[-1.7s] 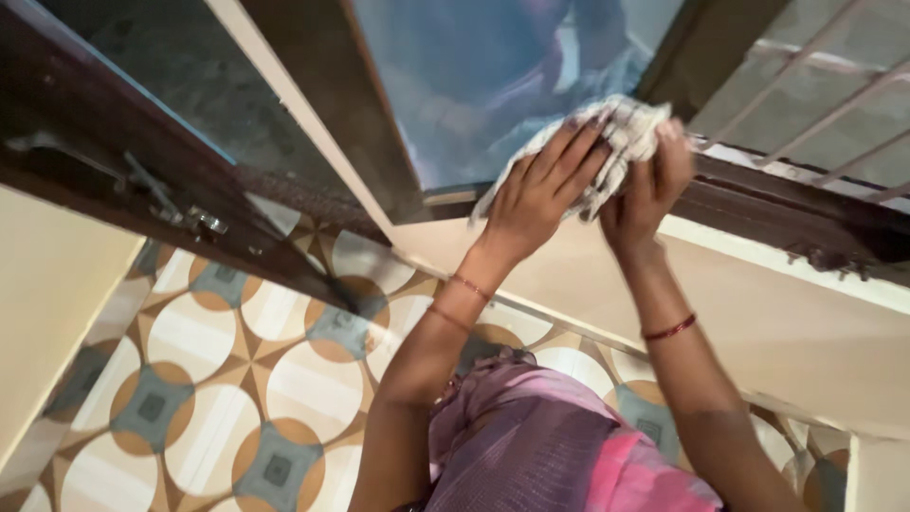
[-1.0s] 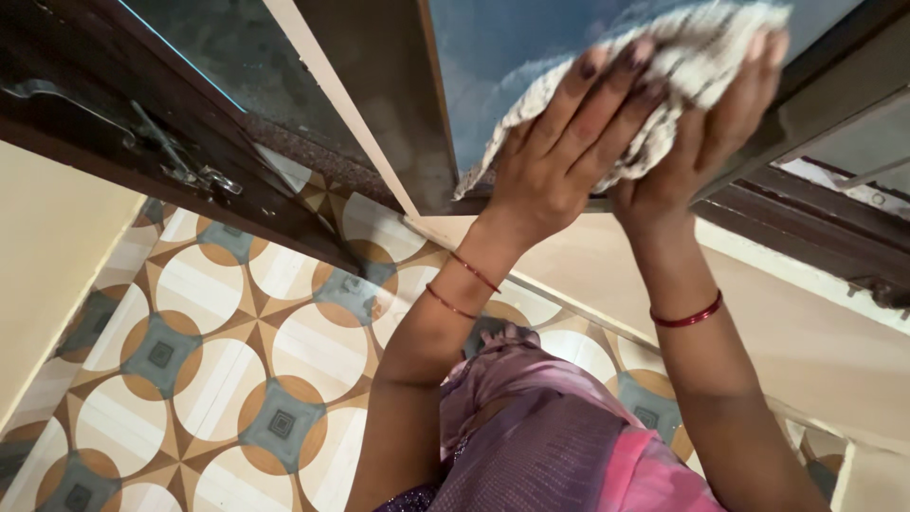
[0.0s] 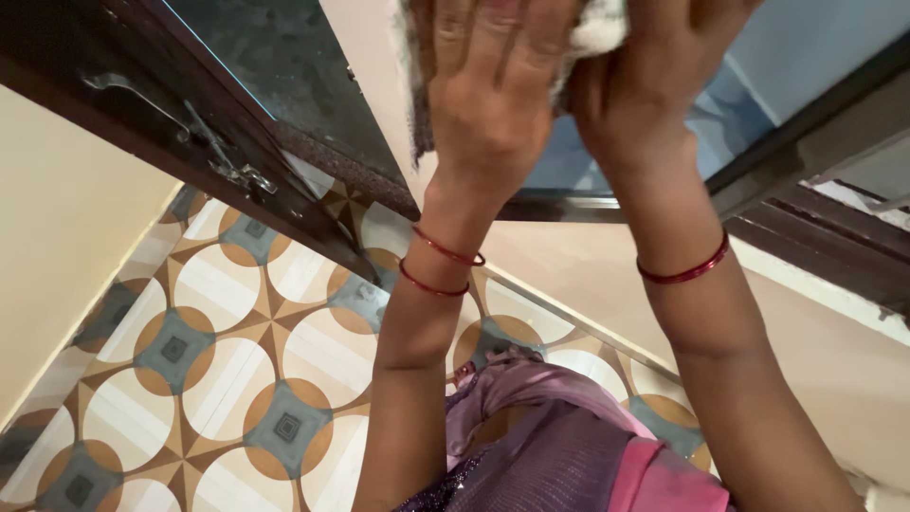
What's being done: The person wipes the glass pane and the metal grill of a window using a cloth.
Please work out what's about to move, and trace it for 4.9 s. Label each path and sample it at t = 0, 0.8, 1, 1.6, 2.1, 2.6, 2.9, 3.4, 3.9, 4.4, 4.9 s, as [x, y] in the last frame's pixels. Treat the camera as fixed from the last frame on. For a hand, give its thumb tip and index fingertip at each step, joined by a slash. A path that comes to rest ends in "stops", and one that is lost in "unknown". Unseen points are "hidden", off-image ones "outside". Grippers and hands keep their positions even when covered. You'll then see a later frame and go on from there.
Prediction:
white checked cloth: [547, 31] [520, 180] [516, 181] [573, 55] [533, 133] [546, 179] [694, 131] [712, 178] [744, 189] [888, 216] outside
left hand: [535, 48]/outside [513, 220]/[497, 184] [525, 227]/[503, 186] [566, 66]/outside [529, 185]/[512, 143] [528, 220]/[534, 185] [633, 178]/[676, 142] [659, 214]/[693, 188] [684, 215]/[736, 199] [777, 248]/[857, 237] outside
right hand: [615, 42]/outside [526, 200]/[519, 185] [527, 199]/[523, 190] [625, 31]/outside [538, 159]/[540, 138] [562, 198]/[556, 190] [711, 159]/[712, 150] [722, 203]/[734, 195] [772, 212]/[781, 201] outside outside

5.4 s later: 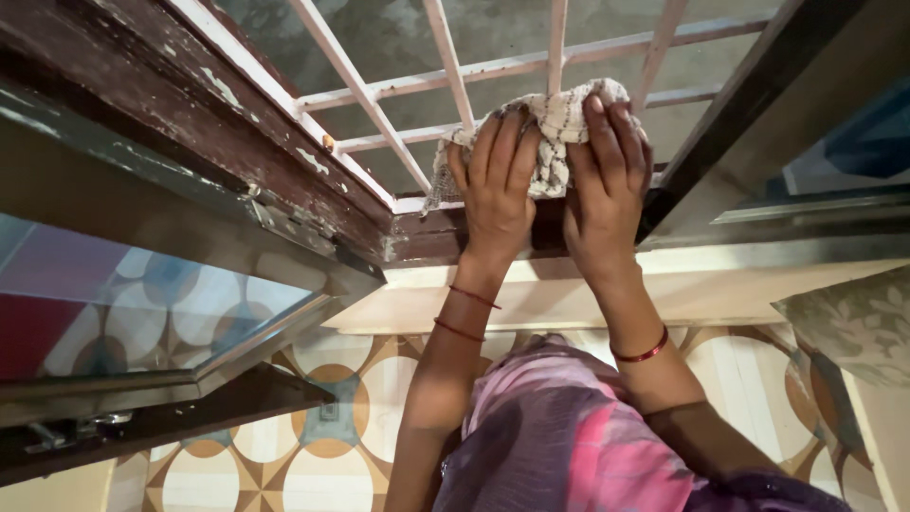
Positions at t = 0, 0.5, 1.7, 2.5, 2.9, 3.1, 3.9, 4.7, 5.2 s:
white checked cloth: [547, 135] [587, 156] [540, 175] [516, 129] [514, 179] [536, 177] [556, 130] [524, 195] [507, 169]
left hand: [517, 163]/[533, 130] [545, 195]/[565, 160] [524, 216]/[540, 184] [498, 176]/[502, 137] [494, 215]/[500, 191] [500, 224]/[509, 188] [532, 183]/[545, 143] [499, 239]/[511, 210] [488, 207]/[494, 190]
right hand: [581, 170]/[570, 132] [603, 187]/[615, 148] [575, 207]/[565, 183] [542, 161]/[532, 139] [547, 213]/[539, 193] [565, 212]/[559, 195] [582, 166]/[577, 132] [554, 237]/[541, 201] [526, 197]/[513, 175]

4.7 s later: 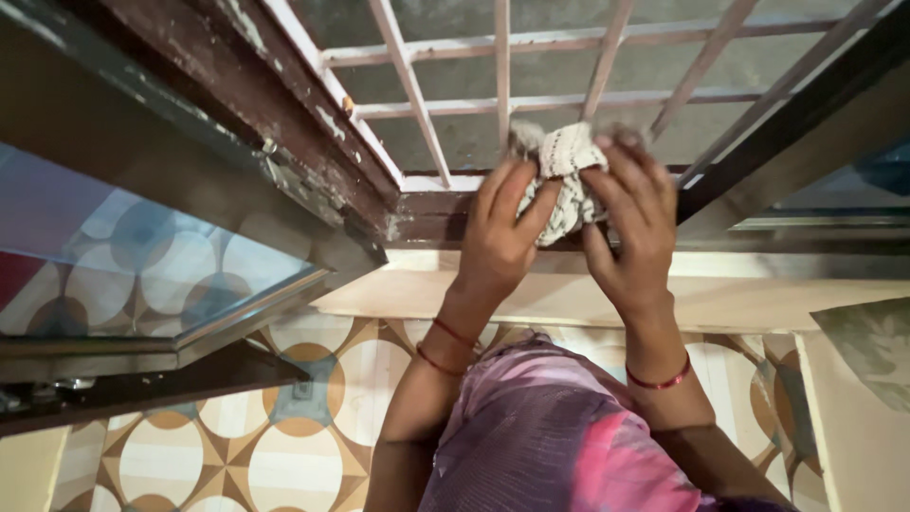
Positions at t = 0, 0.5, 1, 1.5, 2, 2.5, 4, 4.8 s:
white checked cloth: [566, 171] [545, 143] [524, 192] [525, 198] [476, 101] [481, 158] [453, 146] [512, 55]
left hand: [531, 215]/[550, 185] [519, 182]/[529, 164] [499, 228]/[515, 197] [498, 234]/[516, 205] [472, 150]/[460, 107] [474, 196]/[472, 153] [448, 199]/[451, 159] [492, 135]/[507, 80]
right hand: [592, 217]/[584, 178] [562, 175]/[552, 150] [543, 221]/[530, 189] [551, 226]/[539, 199] [502, 142]/[481, 112] [502, 198]/[490, 172] [472, 192]/[459, 164] [529, 122]/[525, 66]

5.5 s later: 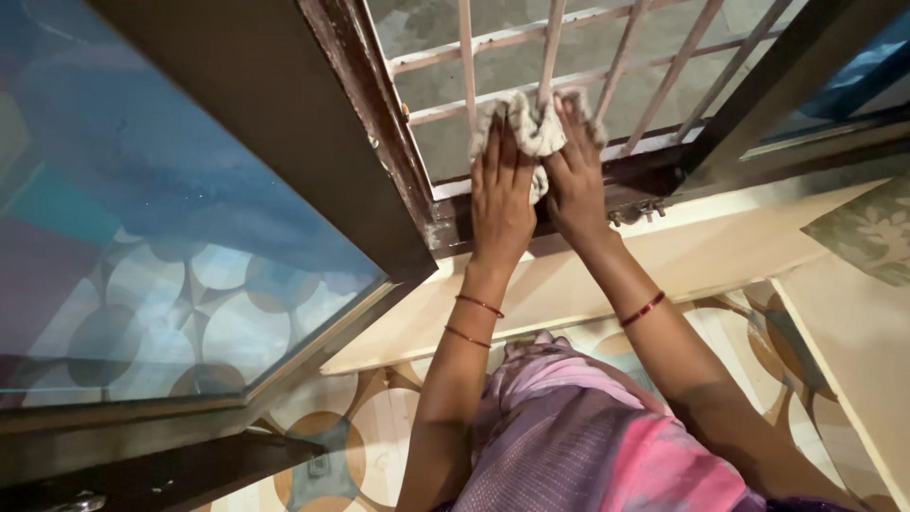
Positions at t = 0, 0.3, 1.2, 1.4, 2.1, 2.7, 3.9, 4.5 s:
white checked cloth: [535, 132] [532, 165] [624, 54] [624, 65] [591, 159] [635, 30] [597, 175] [568, 55]
left hand: [520, 179]/[531, 136] [520, 223]/[526, 177] [597, 113]/[616, 65] [597, 128]/[612, 84] [572, 207]/[584, 174] [592, 97]/[628, 32] [575, 224]/[592, 177] [540, 124]/[562, 63]
right hand: [553, 165]/[539, 127] [557, 208]/[543, 173] [614, 72]/[634, 21] [615, 89]/[626, 49] [602, 188]/[604, 157] [640, 64]/[659, 13] [615, 198]/[607, 176] [580, 97]/[576, 48]

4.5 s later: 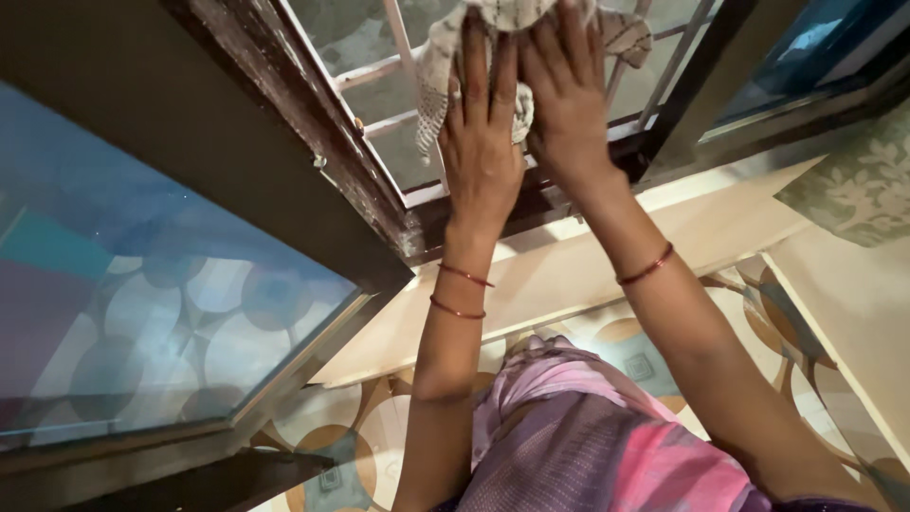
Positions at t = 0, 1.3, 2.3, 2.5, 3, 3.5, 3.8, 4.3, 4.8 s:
white checked cloth: [519, 43] [507, 175] [459, 113] [460, 151] [461, 197] [446, 194] [456, 196] [452, 214] [516, 193]
left hand: [500, 114]/[511, 51] [503, 227]/[507, 179] [455, 166]/[445, 125] [459, 199]/[452, 161] [462, 249]/[458, 202] [461, 240]/[432, 194] [459, 220]/[422, 181] [454, 246]/[435, 209] [505, 244]/[485, 198]
right hand: [537, 84]/[526, 35] [525, 204]/[522, 184] [473, 145]/[454, 112] [477, 181]/[461, 149] [473, 234]/[463, 202] [477, 230]/[459, 186] [472, 216]/[463, 180] [469, 239]/[464, 198] [535, 218]/[532, 182]

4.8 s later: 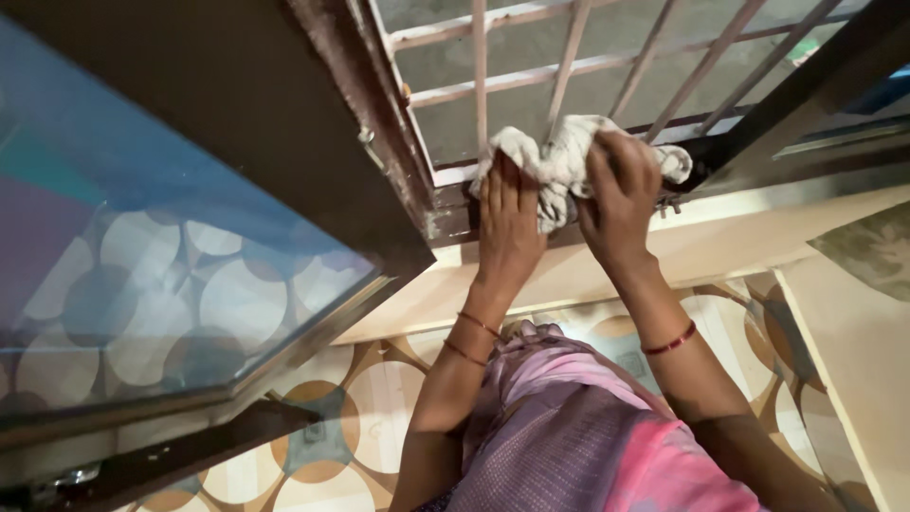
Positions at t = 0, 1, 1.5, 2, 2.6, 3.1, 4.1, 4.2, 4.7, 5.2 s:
white checked cloth: [562, 164] [550, 175] [585, 155] [582, 157] [583, 169] [583, 150] [575, 154] [574, 150] [575, 175] [572, 110]
left hand: [537, 219]/[526, 165] [529, 209]/[530, 177] [578, 190]/[577, 155] [573, 183]/[573, 158] [570, 207]/[572, 182] [573, 179]/[574, 151] [562, 188]/[558, 155] [562, 185]/[560, 153] [559, 225]/[555, 183] [574, 139]/[531, 95]
right hand: [578, 193]/[584, 153] [564, 214]/[563, 174] [599, 179]/[607, 141] [605, 174]/[603, 147] [603, 206]/[608, 162] [602, 177]/[606, 139] [598, 186]/[595, 147] [601, 183]/[597, 142] [589, 209]/[600, 172] [582, 120]/[631, 75]

